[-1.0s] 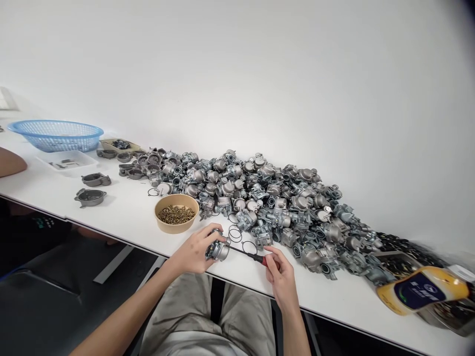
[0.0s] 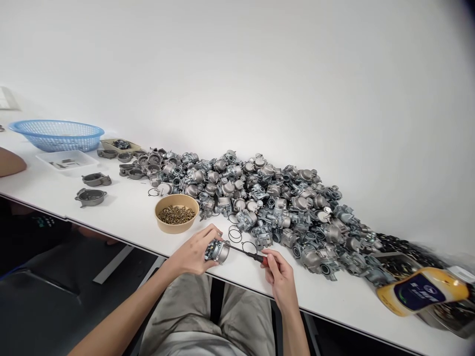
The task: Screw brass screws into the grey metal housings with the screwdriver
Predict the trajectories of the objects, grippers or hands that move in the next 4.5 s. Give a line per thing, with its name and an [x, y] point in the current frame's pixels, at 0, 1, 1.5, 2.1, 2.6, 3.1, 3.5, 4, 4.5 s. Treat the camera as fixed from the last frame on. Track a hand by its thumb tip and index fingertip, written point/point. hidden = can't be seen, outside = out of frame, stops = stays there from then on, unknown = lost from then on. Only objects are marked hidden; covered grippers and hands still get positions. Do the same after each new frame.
grey metal housing: [218, 251] [217, 250] [217, 250] [217, 251] [217, 247] [218, 241] [208, 162] [210, 151] [210, 152]
left hand: [218, 262]/[222, 243] [218, 261]/[223, 242] [218, 260]/[222, 242] [219, 262]/[223, 241] [219, 256]/[224, 237] [219, 250]/[218, 233] [213, 170]/[206, 158] [216, 155]/[210, 148] [207, 160]/[210, 150]

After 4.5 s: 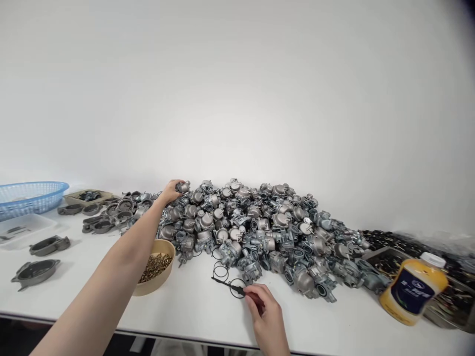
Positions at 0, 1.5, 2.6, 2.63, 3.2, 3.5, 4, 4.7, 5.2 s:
red-handled screwdriver: [239, 290] [232, 291] [240, 288] [240, 288] [240, 290] [237, 289] [236, 290] [229, 294] [229, 290]
pair of black rubber O-rings: [220, 271] [220, 271] [220, 271] [220, 271] [216, 275] [215, 275] [213, 279] [210, 289] [208, 289]
left hand: [182, 195]/[184, 184] [200, 290]/[192, 301] [200, 293]/[193, 305] [200, 293]/[193, 304] [200, 294]/[195, 302] [195, 285]/[198, 282] [195, 285]/[203, 276] [196, 288]/[199, 283] [196, 292]/[200, 278]
right hand: [248, 296]/[243, 293] [237, 293]/[235, 293] [247, 283]/[246, 287] [248, 282]/[246, 286] [246, 285]/[245, 290] [241, 289]/[240, 288] [241, 292]/[239, 287] [236, 301]/[234, 292] [237, 295]/[235, 291]

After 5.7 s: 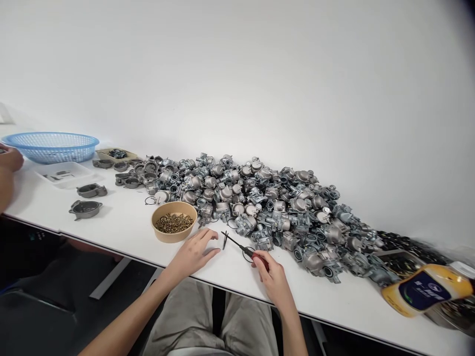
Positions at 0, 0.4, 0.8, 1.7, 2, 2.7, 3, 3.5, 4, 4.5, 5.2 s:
pair of black rubber O-rings: [225, 241] [229, 246] [231, 247] [228, 253] [230, 251] [228, 239] [229, 238] [229, 239] [229, 240] [220, 240] [219, 239]
left hand: [218, 248]/[218, 242] [220, 258]/[227, 251] [222, 269]/[233, 256] [224, 286]/[239, 261] [224, 284]/[237, 257] [221, 256]/[227, 242] [220, 255]/[227, 246] [213, 251]/[227, 247] [214, 252]/[227, 249] [214, 246]/[220, 245] [213, 247]/[218, 245]

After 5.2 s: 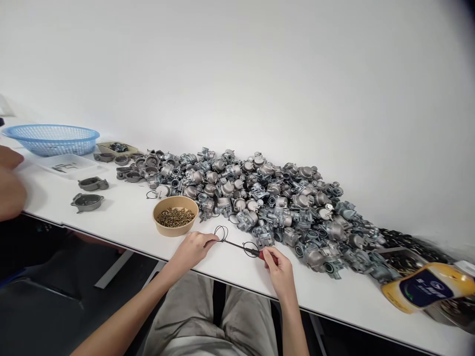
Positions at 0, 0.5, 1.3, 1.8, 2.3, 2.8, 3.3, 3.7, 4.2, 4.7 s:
left hand: [214, 241]/[219, 240] [214, 240]/[219, 240] [215, 241]/[220, 242] [215, 241]/[222, 243] [217, 242]/[222, 238] [214, 240]/[220, 222] [218, 249]/[224, 228] [219, 249]/[226, 229] [218, 248]/[226, 234] [218, 250]/[221, 235]

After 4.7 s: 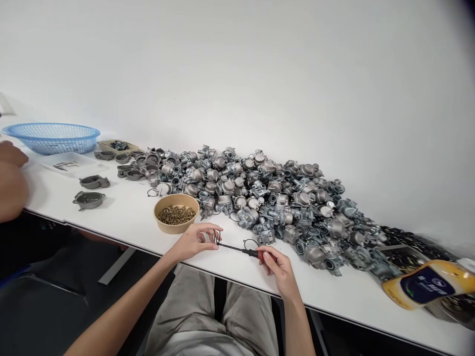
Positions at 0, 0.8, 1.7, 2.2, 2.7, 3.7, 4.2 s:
left hand: [219, 247]/[222, 233] [219, 244]/[218, 241] stops
right hand: [264, 253]/[257, 251] [264, 253]/[257, 249] [262, 254]/[256, 253] [255, 261]/[256, 253] [258, 256]/[254, 253] [262, 256]/[258, 252] [252, 261]/[253, 253]

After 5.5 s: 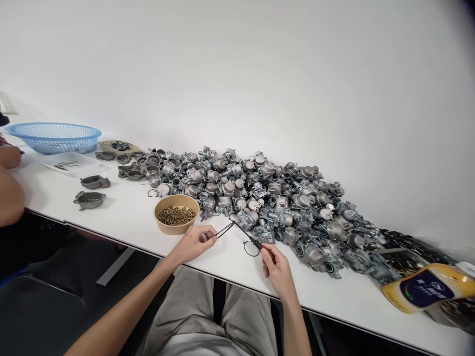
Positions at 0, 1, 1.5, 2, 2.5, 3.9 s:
red-handled screwdriver: [256, 243] [256, 244] [254, 247] [253, 247] [252, 249] [250, 252]
pair of black rubber O-rings: [224, 230] [225, 231] [222, 233] [223, 236] [222, 239] [214, 244]
left hand: [217, 237]/[214, 242] [218, 247]/[219, 242] [217, 235]/[215, 237] [218, 239]/[219, 240] [222, 247]/[220, 244] [220, 244]/[220, 242]

